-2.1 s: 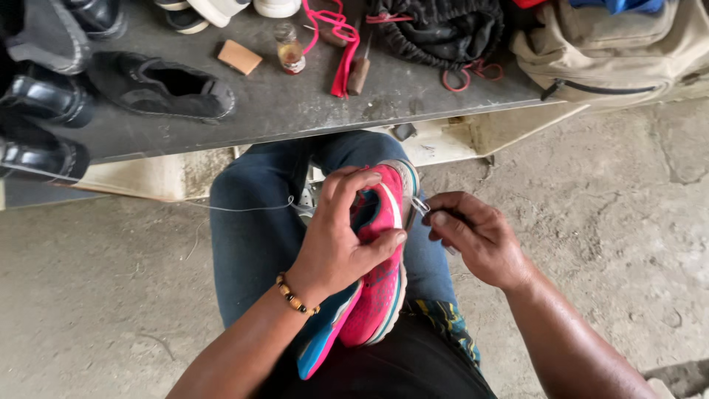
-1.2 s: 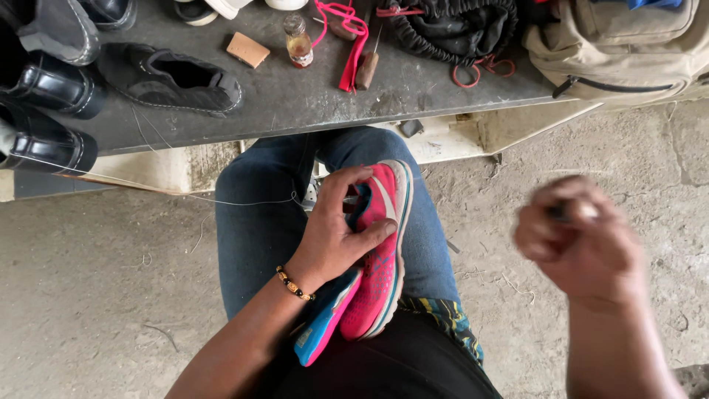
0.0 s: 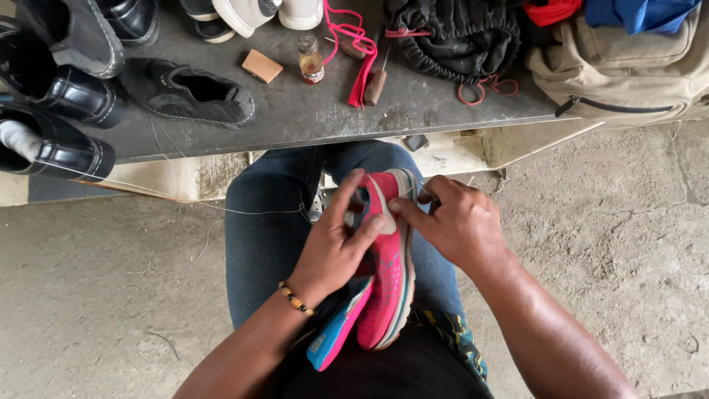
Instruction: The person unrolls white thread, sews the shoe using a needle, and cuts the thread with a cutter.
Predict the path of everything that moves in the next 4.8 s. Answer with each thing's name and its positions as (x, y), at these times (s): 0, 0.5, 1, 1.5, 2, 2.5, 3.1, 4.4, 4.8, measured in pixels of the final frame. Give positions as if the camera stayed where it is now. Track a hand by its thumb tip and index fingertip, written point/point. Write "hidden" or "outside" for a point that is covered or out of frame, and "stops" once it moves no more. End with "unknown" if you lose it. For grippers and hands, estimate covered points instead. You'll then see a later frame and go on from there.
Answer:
dark-handled stitching awl needle: (430, 202) (430, 205) (430, 203) (471, 221) (448, 228) (447, 224) (432, 218) (437, 210) (436, 208)
left hand: (382, 217)/(361, 167) (316, 202)/(302, 223) (345, 203)/(322, 193) (405, 227)/(397, 218) (408, 229)/(408, 211) (410, 231)/(412, 212) (406, 232)/(408, 224) (349, 214)/(347, 211) (392, 210)/(402, 203)
right hand: (397, 204)/(426, 201) (400, 207)/(427, 208) (399, 207)/(422, 191) (467, 219)/(454, 201) (437, 230)/(429, 210) (441, 226)/(432, 209) (438, 221)/(437, 228) (436, 208)/(437, 205) (428, 212)/(439, 208)

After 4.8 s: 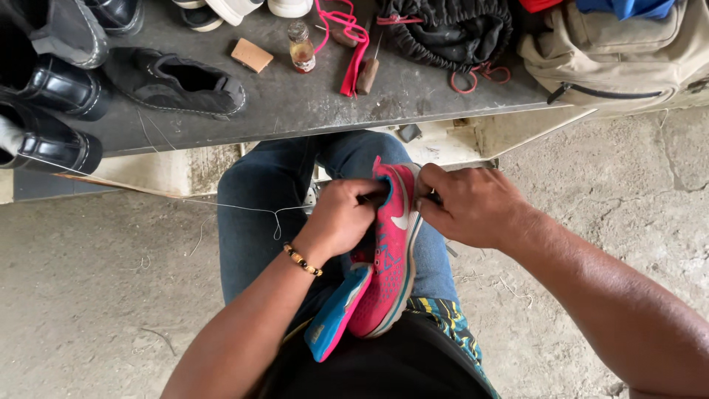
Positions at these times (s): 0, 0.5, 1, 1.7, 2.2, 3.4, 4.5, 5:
pink and blue sneaker: (390, 249) (388, 249) (393, 244) (392, 243) (389, 244) (387, 242) (378, 241) (366, 241)
dark-handled stitching awl needle: (431, 196) (446, 188) (444, 188) (447, 190) (447, 194) (468, 203) (433, 199) (405, 171)
long white thread: (266, 211) (267, 207) (265, 208) (266, 191) (265, 191) (266, 188) (264, 194) (287, 203)
left hand: (388, 199)/(397, 192) (386, 205)/(393, 193) (383, 194)/(394, 185) (398, 214)/(376, 150) (397, 216)/(377, 153) (396, 215)/(371, 148) (356, 191)/(339, 180) (381, 216)/(363, 193)
right hand: (423, 200)/(434, 195) (411, 197)/(460, 183) (410, 209)/(434, 192) (437, 187)/(431, 181) (437, 196)/(433, 185) (453, 192)/(435, 195) (400, 206)/(419, 191) (386, 171)/(394, 150)

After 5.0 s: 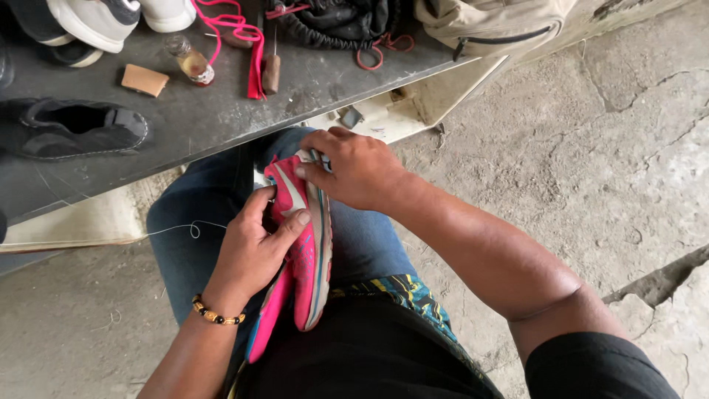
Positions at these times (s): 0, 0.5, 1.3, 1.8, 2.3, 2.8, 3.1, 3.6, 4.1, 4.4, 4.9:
pink and blue sneaker: (302, 241) (276, 209) (295, 239) (334, 231) (327, 230) stops
dark-handled stitching awl needle: (322, 162) (294, 161) (298, 159) (340, 150) (375, 180) (368, 187) (369, 187) (359, 186) (344, 186) (332, 190) (358, 174)
long white thread: (195, 226) (195, 226) (251, 210) (184, 225) (185, 224) (191, 225) stops
left hand: (309, 212)/(290, 194) (375, 255)/(368, 210) (246, 199)/(237, 195) (346, 202)/(334, 192) (337, 209)/(332, 190) (338, 200)/(332, 183) (338, 201)/(333, 184) (343, 200)/(337, 183) (331, 205)/(329, 191) (324, 206)/(321, 192) (326, 200)/(322, 187)
right hand: (303, 166)/(307, 144) (276, 171)/(289, 150) (278, 173)/(291, 148) (315, 156)/(308, 138) (378, 184)/(365, 174) (360, 192)/(347, 176) (360, 191)/(348, 176) (355, 185)/(347, 185) (346, 192)/(345, 188) (335, 192)/(334, 186) (355, 181)/(349, 184)

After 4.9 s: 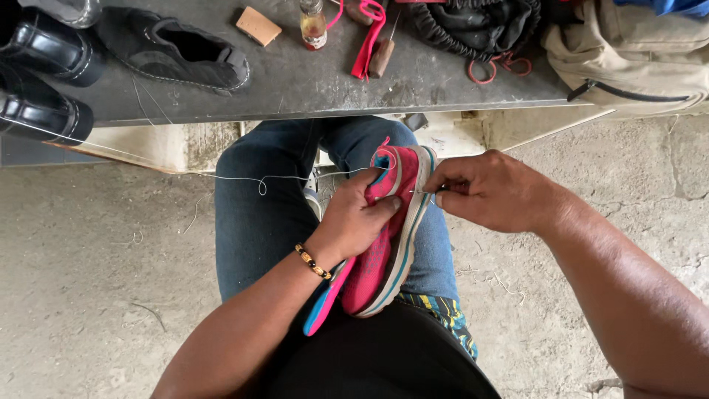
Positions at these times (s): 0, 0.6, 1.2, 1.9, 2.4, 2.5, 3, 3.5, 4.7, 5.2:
pink and blue sneaker: (385, 233) (383, 232) (384, 237) (399, 229) (403, 228) stops
dark-handled stitching awl needle: (448, 190) (434, 191) (415, 198) (435, 177) (432, 176) (435, 177) (438, 177) (433, 175) (453, 186) (461, 181)
long white thread: (261, 183) (261, 183) (261, 183) (265, 187) (271, 184) (266, 180) (271, 179) (271, 173) (271, 176) (272, 159)
left hand: (398, 202)/(396, 187) (391, 207)/(390, 192) (391, 211)/(394, 193) (360, 180)/(361, 183) (362, 174)/(372, 173) (345, 169)/(348, 164) (365, 194)/(371, 176) (374, 175)/(380, 167) (374, 181)/(387, 165) (402, 205)/(384, 128)
right hand: (443, 195)/(433, 196) (433, 192)/(422, 187) (421, 200)/(421, 194) (431, 185)/(435, 168) (428, 182)/(438, 170) (431, 184)/(439, 171) (433, 185)/(440, 169) (427, 183)/(436, 170) (413, 198)/(436, 185) (450, 188)/(452, 174)

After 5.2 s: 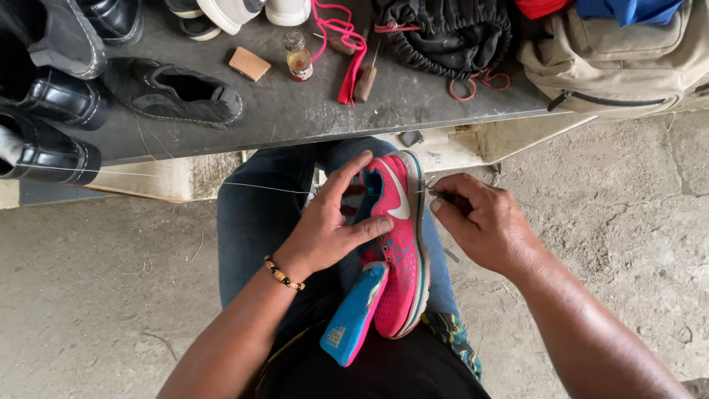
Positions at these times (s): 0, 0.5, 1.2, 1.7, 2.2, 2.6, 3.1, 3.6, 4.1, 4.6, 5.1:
pink and blue sneaker: (397, 245) (396, 246) (397, 246) (396, 246) (396, 246) (402, 246) (395, 245) (389, 245) (378, 246) (387, 250) (387, 251)
dark-handled stitching awl needle: (446, 196) (449, 191) (471, 192) (511, 188) (446, 208) (481, 214) (445, 205) (435, 204) (495, 203) (443, 227) (444, 227)
long white thread: (264, 187) (263, 195) (264, 199) (264, 201) (263, 200) (265, 201) (254, 216) (259, 187) (254, 214) (260, 214) (260, 214)
left hand: (389, 222)/(367, 151) (389, 222)/(367, 153) (387, 222)/(364, 151) (392, 220)/(366, 152) (392, 223)/(366, 154) (399, 224)/(375, 153) (363, 220)/(353, 214) (300, 173)/(284, 187) (392, 226)/(375, 207) (398, 228)/(396, 210) (395, 230)/(397, 213)
right hand: (436, 203)/(438, 190) (441, 193)/(436, 181) (449, 189)/(444, 190) (508, 196)/(492, 190) (418, 214)/(427, 209) (480, 210)/(470, 214) (410, 205)/(433, 202) (407, 207)/(429, 210) (476, 199)/(477, 190) (434, 232)/(427, 210) (439, 229)/(427, 213)

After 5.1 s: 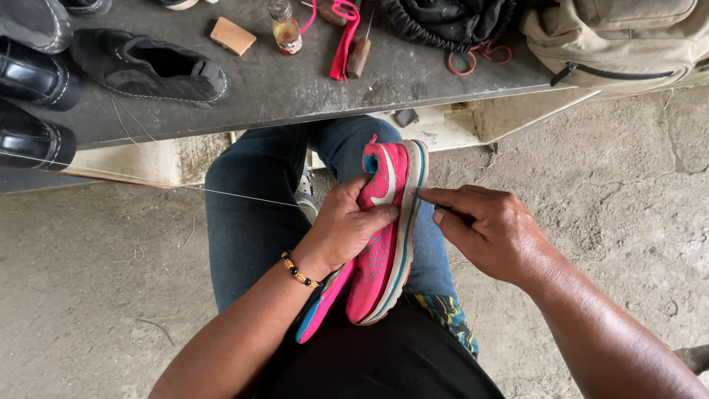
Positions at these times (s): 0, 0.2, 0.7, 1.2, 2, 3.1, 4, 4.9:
dark-handled stitching awl needle: (443, 208) (438, 205) (428, 198) (445, 199) (407, 198) (426, 188) (422, 185) (501, 191)
long white thread: (253, 198) (253, 198) (253, 198) (253, 198) (253, 198) (228, 190) (242, 189) (242, 195)
left hand: (392, 212)/(393, 194) (393, 213)/(395, 196) (399, 214)/(397, 199) (390, 215)/(391, 202) (384, 213)/(381, 204) (304, 179)/(302, 173) (365, 189)/(381, 179) (376, 217)/(381, 189)
right hand: (438, 211)/(426, 194) (435, 208)/(425, 195) (425, 199)/(417, 200) (440, 208)/(426, 199) (404, 193)/(399, 191) (416, 200)/(419, 183) (411, 192)/(421, 178) (505, 177)/(486, 175)

